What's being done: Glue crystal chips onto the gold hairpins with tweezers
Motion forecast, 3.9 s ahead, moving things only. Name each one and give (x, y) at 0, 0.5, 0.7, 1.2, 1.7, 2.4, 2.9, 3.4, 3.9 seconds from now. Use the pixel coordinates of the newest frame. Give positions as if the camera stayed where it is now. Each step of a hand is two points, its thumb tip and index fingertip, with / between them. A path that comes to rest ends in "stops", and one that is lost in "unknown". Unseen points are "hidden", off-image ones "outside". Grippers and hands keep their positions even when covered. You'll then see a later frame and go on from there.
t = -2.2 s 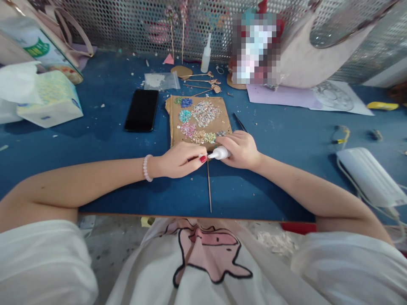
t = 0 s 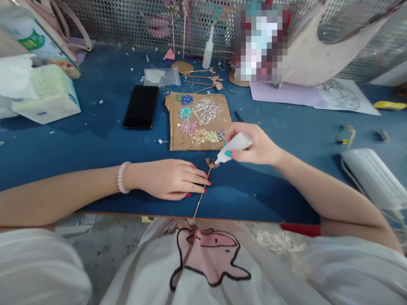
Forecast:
white glue bottle: (235, 147) (228, 154) (226, 155) (229, 152) (230, 151) (230, 151) stops
right hand: (227, 152)/(229, 146) (217, 160)/(224, 155) (213, 164)/(218, 161) (214, 158)/(216, 157) (215, 159)/(218, 157) (218, 157)/(216, 156) (221, 156)/(217, 154) (222, 156)/(217, 155) (225, 151)/(220, 152)

